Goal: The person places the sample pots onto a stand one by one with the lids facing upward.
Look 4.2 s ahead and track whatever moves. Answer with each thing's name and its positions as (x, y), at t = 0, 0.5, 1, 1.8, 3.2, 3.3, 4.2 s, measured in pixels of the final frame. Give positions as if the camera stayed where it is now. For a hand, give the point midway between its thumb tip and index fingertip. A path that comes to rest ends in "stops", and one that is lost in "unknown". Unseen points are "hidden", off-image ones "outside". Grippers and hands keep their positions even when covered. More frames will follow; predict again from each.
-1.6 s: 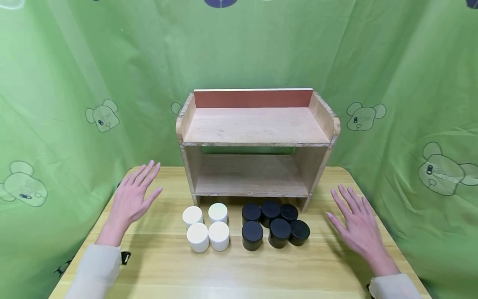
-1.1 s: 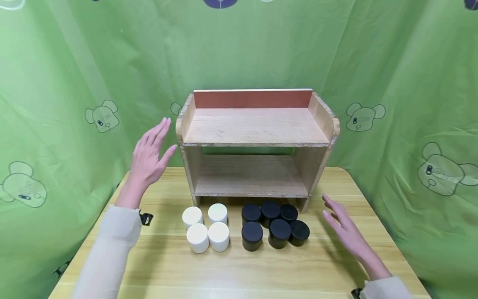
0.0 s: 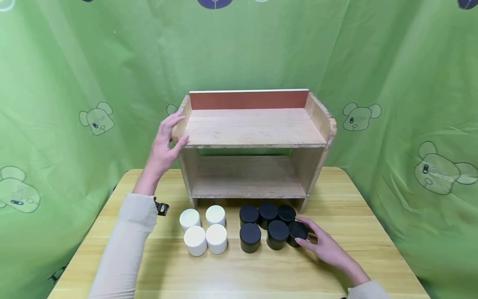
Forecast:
black sample pot: (297, 233) (297, 233) (297, 233) (305, 224) (281, 158) (277, 151) (239, 115)
right hand: (307, 226) (306, 228) (306, 228) (317, 218) (296, 155) (293, 148) (252, 111)

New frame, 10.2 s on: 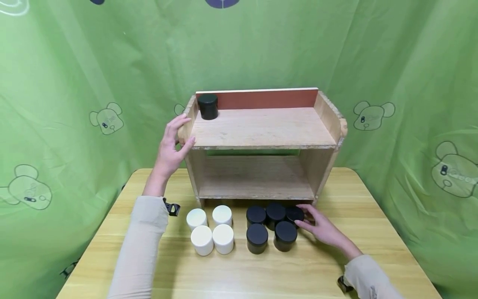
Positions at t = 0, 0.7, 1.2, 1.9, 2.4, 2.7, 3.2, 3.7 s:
black sample pot: (294, 217) (296, 216) (296, 212) (290, 197) (275, 180) (263, 164) (248, 132) (230, 117)
right hand: (307, 211) (309, 211) (311, 207) (306, 193) (291, 177) (279, 161) (263, 128) (244, 111)

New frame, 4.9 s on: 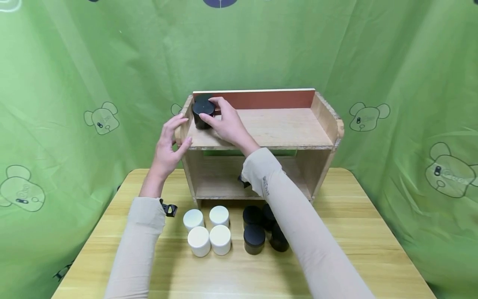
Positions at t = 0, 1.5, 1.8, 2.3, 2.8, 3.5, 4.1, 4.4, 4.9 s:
right hand: (217, 108) (216, 110) (220, 106) (233, 119) (255, 151) (286, 205) (292, 229) (291, 229) (295, 227)

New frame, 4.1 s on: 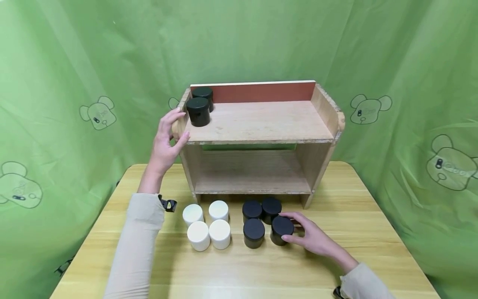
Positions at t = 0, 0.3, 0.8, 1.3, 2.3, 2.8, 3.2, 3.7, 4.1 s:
black sample pot: (282, 231) (282, 230) (285, 229) (286, 223) (271, 197) (267, 178) (259, 153) (240, 116) (229, 97)
right hand: (291, 223) (291, 223) (295, 221) (297, 215) (283, 190) (279, 172) (272, 148) (252, 109) (240, 89)

